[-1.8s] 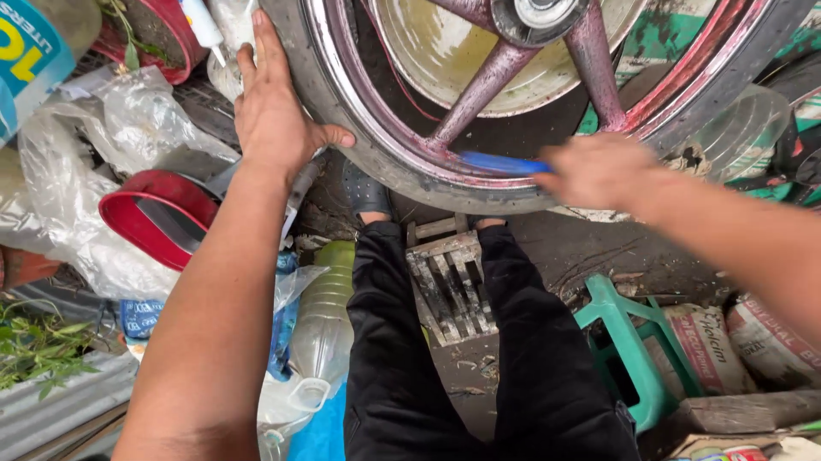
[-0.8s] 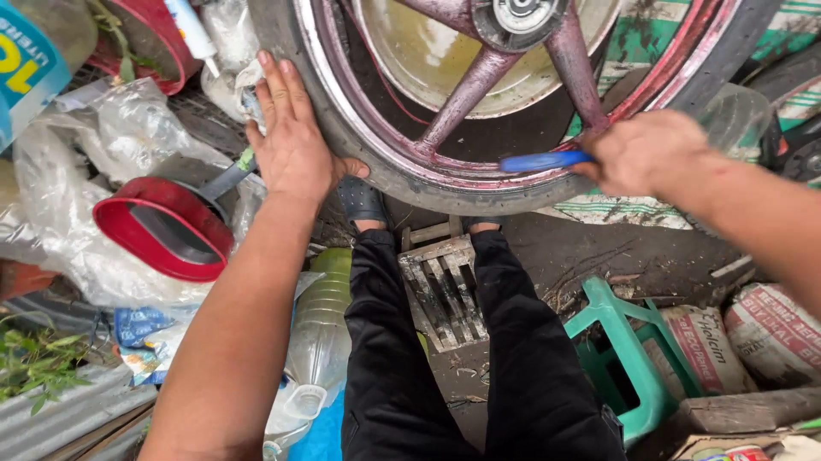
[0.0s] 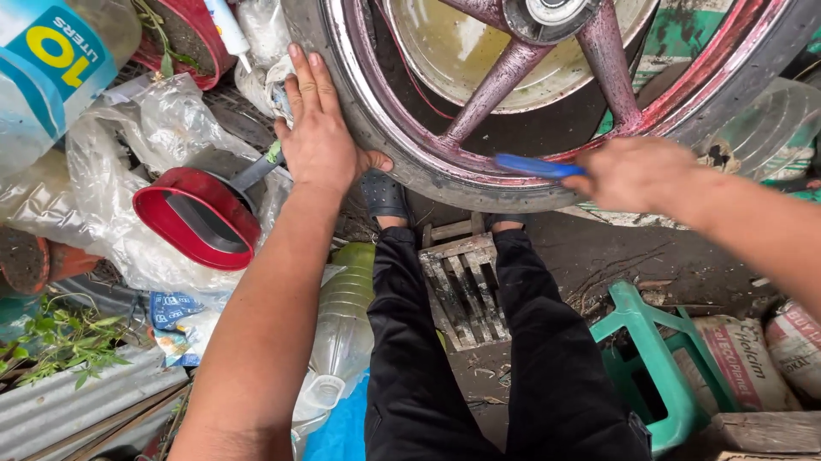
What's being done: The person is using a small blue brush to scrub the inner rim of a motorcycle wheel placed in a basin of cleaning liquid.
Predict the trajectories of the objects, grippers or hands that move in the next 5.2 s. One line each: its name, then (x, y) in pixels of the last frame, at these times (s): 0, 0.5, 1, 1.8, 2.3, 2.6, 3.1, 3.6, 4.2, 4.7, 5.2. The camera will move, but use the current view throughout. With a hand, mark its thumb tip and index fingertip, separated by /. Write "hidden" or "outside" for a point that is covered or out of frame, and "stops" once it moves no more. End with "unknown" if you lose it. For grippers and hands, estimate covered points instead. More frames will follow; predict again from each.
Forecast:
small blue brush: (539, 168) (519, 176) (456, 178) (550, 190) (518, 191) (585, 187) (508, 184) (553, 182) (593, 177) (604, 171) (474, 159)
motorcycle wheel with pinkish-red spoked rim: (543, 58) (542, 62) (536, 66) stops
right hand: (565, 184)/(617, 203) (546, 194)/(571, 197) (482, 202)/(507, 201) (585, 210)/(610, 216) (545, 212)/(573, 222) (617, 207)/(643, 215) (537, 197)/(562, 195) (586, 196)/(616, 200) (625, 189)/(669, 197) (651, 199)/(642, 192) (506, 173)/(534, 183)

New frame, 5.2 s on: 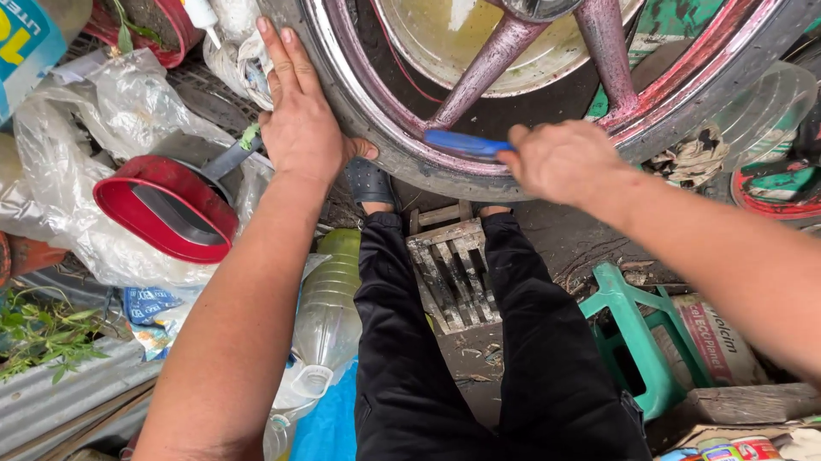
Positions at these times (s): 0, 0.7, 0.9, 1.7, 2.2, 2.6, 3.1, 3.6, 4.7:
small blue brush: (468, 143) (561, 141) (447, 140) (562, 149) (514, 153) (562, 147) (538, 151) (487, 146) (478, 123)
motorcycle wheel with pinkish-red spoked rim: (531, 49) (542, 38) stops
left hand: (369, 153)/(281, 33) (374, 153)/(284, 34) (372, 155)/(286, 34) (377, 156)/(284, 34) (374, 156)/(282, 31) (371, 155)/(283, 33) (372, 156)/(283, 31) (369, 156)/(280, 31) (309, 42)/outside
right hand: (502, 159)/(531, 168) (594, 140)/(608, 141) (472, 147)/(517, 182) (592, 149)/(626, 150) (535, 156)/(568, 155) (589, 150)/(625, 150) (561, 144)/(622, 167) (507, 145)/(560, 171) (503, 127)/(551, 159)

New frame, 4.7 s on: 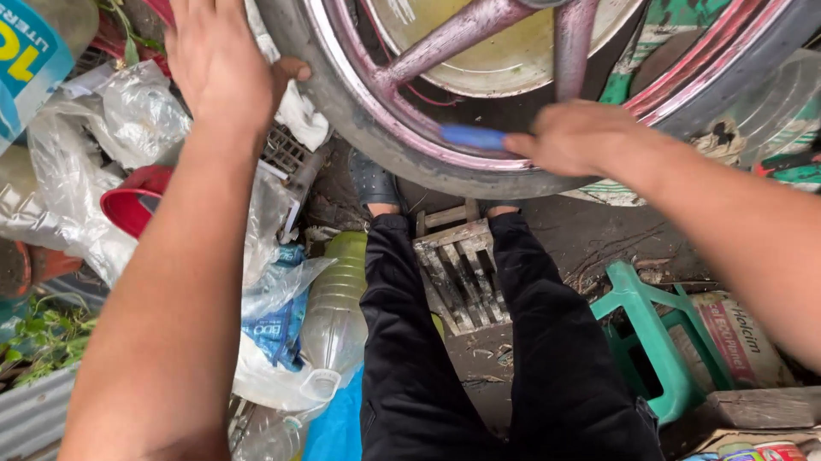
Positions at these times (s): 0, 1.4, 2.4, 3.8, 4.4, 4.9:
small blue brush: (475, 137) (434, 137) (506, 152) (546, 155) (515, 163) (491, 163)
left hand: (305, 66)/outside (324, 132)/(277, 28) (280, 127)/(272, 30) (358, 153)/(263, 29) (301, 129)/(272, 29) (350, 151)/(265, 31)
right hand: (499, 140)/(550, 170) (456, 142)/(500, 168) (527, 156)/(565, 154) (570, 155)/(618, 160) (535, 164)/(575, 168) (511, 168)/(550, 167)

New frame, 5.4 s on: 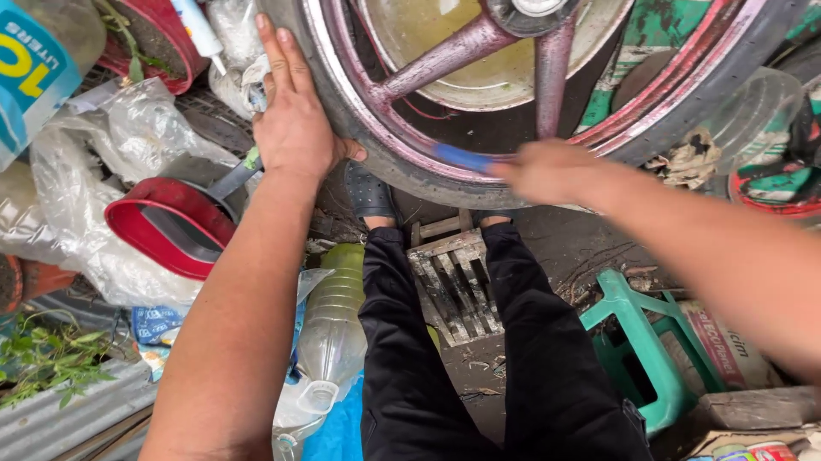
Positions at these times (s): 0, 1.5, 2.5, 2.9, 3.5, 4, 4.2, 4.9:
small blue brush: (466, 159) (556, 177) (571, 168) (582, 154) (528, 154) (506, 147) (608, 145) (592, 146)
left hand: (359, 154)/(278, 32) (359, 155)/(275, 33) (356, 156)/(273, 35) (358, 156)/(275, 35) (346, 151)/(275, 33) (337, 141)/(285, 35) (384, 163)/(310, 104) (418, 182)/(332, 91)
right hand: (482, 166)/(520, 181) (574, 178)/(633, 208) (594, 162)/(654, 183) (609, 150)/(654, 163) (545, 160)/(585, 185) (521, 155)/(563, 190) (629, 152)/(691, 189) (626, 150)/(681, 157)

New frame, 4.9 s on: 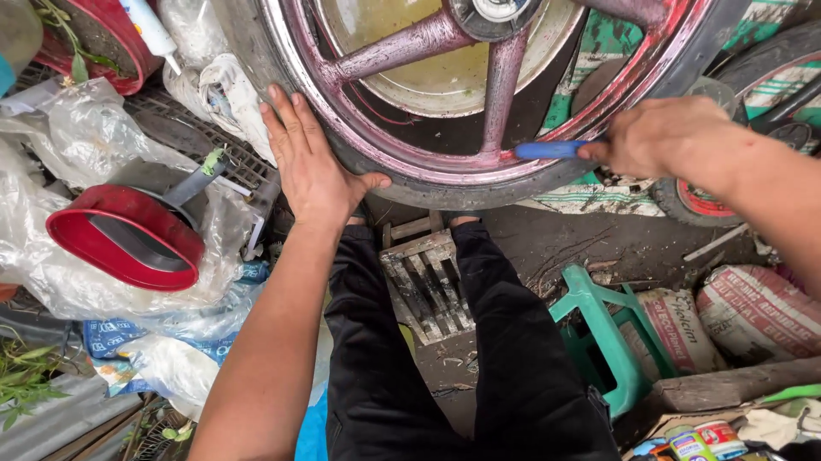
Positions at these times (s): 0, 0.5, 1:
small blue brush: (552, 150) (532, 149) (511, 151)
left hand: (386, 185)/(295, 94) (372, 179)/(275, 94) (334, 154)/(244, 26)
right hand: (583, 154)/(633, 160) (554, 151)/(614, 165) (534, 149)/(589, 160)

